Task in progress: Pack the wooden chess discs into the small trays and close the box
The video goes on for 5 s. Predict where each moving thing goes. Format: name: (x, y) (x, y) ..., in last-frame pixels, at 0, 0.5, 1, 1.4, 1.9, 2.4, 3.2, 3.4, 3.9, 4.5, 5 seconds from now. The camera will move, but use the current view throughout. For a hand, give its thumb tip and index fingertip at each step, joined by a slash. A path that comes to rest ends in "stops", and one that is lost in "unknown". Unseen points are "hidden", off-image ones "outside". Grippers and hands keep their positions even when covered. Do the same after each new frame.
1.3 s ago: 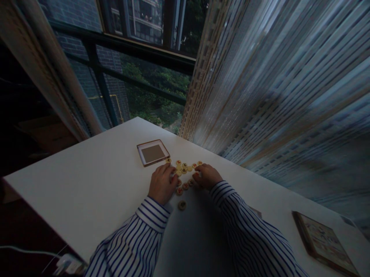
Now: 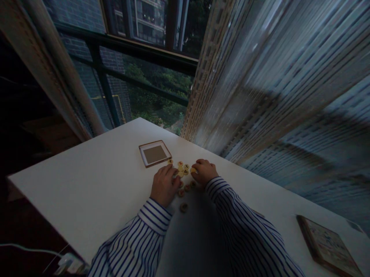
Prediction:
left hand: (177, 177)/(178, 171) (177, 176)/(178, 171) (177, 176)/(178, 171) (177, 176)/(178, 171) (177, 176)/(177, 171) (176, 176)/(177, 171) (168, 172)/(171, 168) (166, 170)/(167, 166) stops
right hand: (192, 173)/(191, 168) (194, 174)/(192, 168) (195, 175)/(191, 168) (196, 177)/(194, 173) (197, 176)/(192, 169) (199, 176)/(193, 169) (196, 174)/(193, 170) (194, 174)/(192, 170) (192, 174)/(191, 172) (196, 167)/(195, 165) (212, 166)/(209, 163)

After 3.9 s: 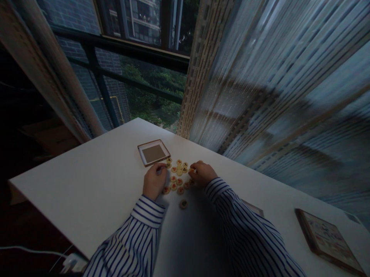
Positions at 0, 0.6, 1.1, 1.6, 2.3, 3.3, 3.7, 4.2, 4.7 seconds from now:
left hand: (164, 168)/(166, 166) (165, 168)/(166, 166) (166, 168)/(166, 165) (174, 159)/(174, 156) (173, 163)/(172, 164) (177, 169)/(176, 166) (176, 171)/(179, 169) (174, 173)/(179, 169) (175, 171)/(177, 171)
right hand: (191, 172)/(190, 170) (194, 164)/(193, 162) (209, 162)/(206, 160) (231, 168)/(227, 166) (229, 171)/(226, 169) (204, 183)/(201, 178) (192, 179)/(189, 173) (187, 177)/(182, 170) (188, 176)/(184, 171)

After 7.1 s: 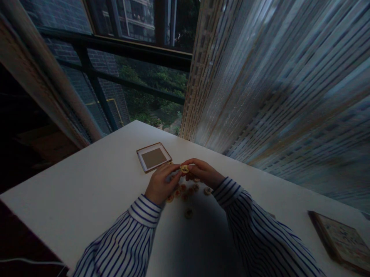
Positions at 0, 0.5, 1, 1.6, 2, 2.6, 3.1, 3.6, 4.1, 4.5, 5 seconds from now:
wooden chess disc with black character: (184, 169) (184, 171) (185, 173) (186, 175) (193, 181) (210, 200) (238, 216) (268, 231) (283, 236) (281, 231) (281, 230)
left hand: (181, 173)/(183, 167) (184, 175)/(183, 169) (186, 177)/(184, 170) (188, 179)/(186, 174) (193, 186)/(192, 181) (210, 207)/(210, 198) (236, 219)/(231, 211) (269, 236)/(263, 231) (288, 241)/(280, 239) (286, 236)/(276, 231) (259, 230)/(253, 218)
right hand: (186, 167)/(183, 167) (184, 167)/(182, 169) (187, 173)/(182, 171) (185, 174)/(184, 173) (190, 183)/(189, 179) (213, 203)/(203, 194) (246, 219)/(237, 211) (274, 243)/(263, 226) (280, 245)/(278, 230) (277, 239)/(274, 227) (282, 237)/(277, 230)

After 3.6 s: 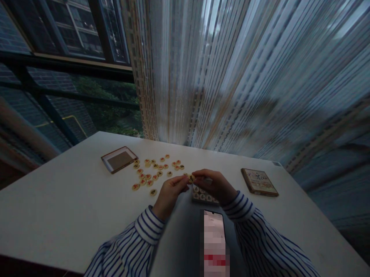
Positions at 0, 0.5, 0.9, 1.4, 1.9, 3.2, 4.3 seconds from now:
wooden chess disc with black character: (192, 178) (202, 179) (206, 178) (209, 180) (212, 182) (209, 190) (209, 190)
left hand: (190, 179)/(192, 180) (201, 179)/(202, 182) (205, 179)/(205, 181) (198, 185)/(197, 180) (198, 198)/(199, 180) (197, 200)/(199, 184) (197, 200)/(199, 184)
right hand: (194, 183)/(191, 177) (201, 184)/(201, 177) (204, 184)/(203, 178) (209, 184)/(207, 180) (213, 185)/(210, 185) (210, 191)/(210, 193) (211, 189)/(208, 191)

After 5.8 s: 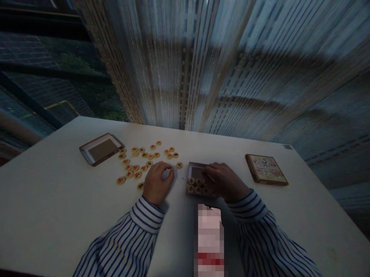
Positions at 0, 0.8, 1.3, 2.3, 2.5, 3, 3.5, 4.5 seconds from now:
wooden chess disc with black character: (161, 164) (161, 164) (160, 164) (164, 163) (165, 163) (175, 166) (181, 171) (186, 172)
left hand: (172, 169)/(172, 169) (162, 167)/(162, 158) (162, 168)/(164, 160) (165, 166)/(163, 158) (166, 166)/(164, 157) (175, 170)/(171, 162) (181, 175)/(178, 168) (184, 178)/(184, 169)
right hand: (204, 176)/(203, 177) (192, 179)/(187, 174) (191, 172)/(187, 167) (193, 173)/(187, 167) (192, 173)/(187, 167) (191, 171)/(186, 168) (186, 172)/(182, 171) (190, 173)/(184, 172)

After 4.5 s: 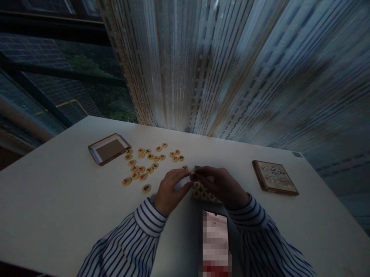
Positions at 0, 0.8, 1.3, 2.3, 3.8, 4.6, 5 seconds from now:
wooden chess disc with black character: (193, 176) (195, 178) (197, 179) (219, 176) (223, 181) (222, 186) (221, 188)
left hand: (191, 183)/(192, 173) (193, 182)/(195, 178) (196, 181)/(195, 177) (197, 201)/(199, 178) stops
right hand: (198, 177)/(191, 177) (199, 184)/(194, 180) (197, 186)/(194, 180) (220, 179)/(216, 177) (224, 185)/(221, 185) (223, 188)/(220, 187) (221, 188)/(219, 187)

